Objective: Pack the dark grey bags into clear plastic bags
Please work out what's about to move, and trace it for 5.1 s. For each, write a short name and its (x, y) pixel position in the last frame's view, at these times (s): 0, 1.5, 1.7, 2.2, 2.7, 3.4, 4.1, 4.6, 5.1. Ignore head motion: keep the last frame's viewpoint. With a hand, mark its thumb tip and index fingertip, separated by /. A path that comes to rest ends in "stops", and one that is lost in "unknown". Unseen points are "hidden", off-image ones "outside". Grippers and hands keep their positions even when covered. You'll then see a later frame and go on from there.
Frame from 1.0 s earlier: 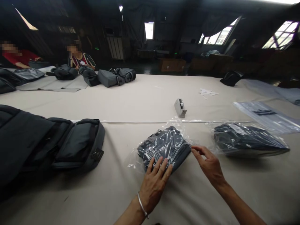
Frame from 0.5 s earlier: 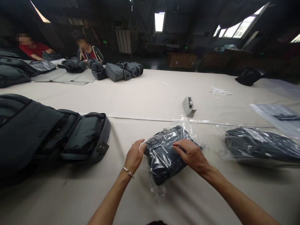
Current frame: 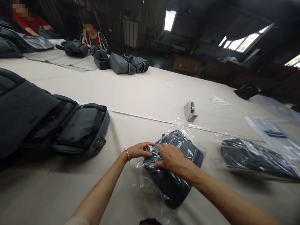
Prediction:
dark grey bag in clear plastic: (173, 169) (177, 173) (176, 173) (177, 170) (174, 168) (174, 169) (174, 169) (168, 166) (166, 164)
left hand: (152, 156)/(156, 146) (157, 173)/(159, 168) (157, 170)/(157, 166) (161, 170)/(161, 173) (158, 184)/(151, 173) (141, 165)/(143, 156) (147, 187)/(150, 175) (136, 177)/(135, 171) (139, 157)/(134, 150)
right hand: (157, 166)/(159, 152) (172, 177)/(173, 177) (174, 179)/(172, 177) (173, 175)/(171, 180) (176, 180)/(170, 178) (169, 176)/(166, 160) (175, 180)/(171, 158) (181, 143)/(182, 133) (184, 143)/(183, 138)

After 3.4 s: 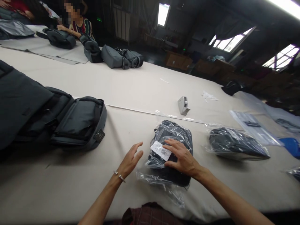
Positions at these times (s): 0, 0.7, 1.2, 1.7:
dark grey bag in clear plastic: (171, 154) (170, 154) (165, 152) (163, 152)
left hand: (141, 152)/(142, 146) (147, 172)/(148, 162) (137, 164)/(135, 160) (138, 147)/(133, 141)
right hand: (167, 160)/(163, 147) (172, 162)/(168, 145) (177, 132)/(177, 123) (179, 132)/(178, 129)

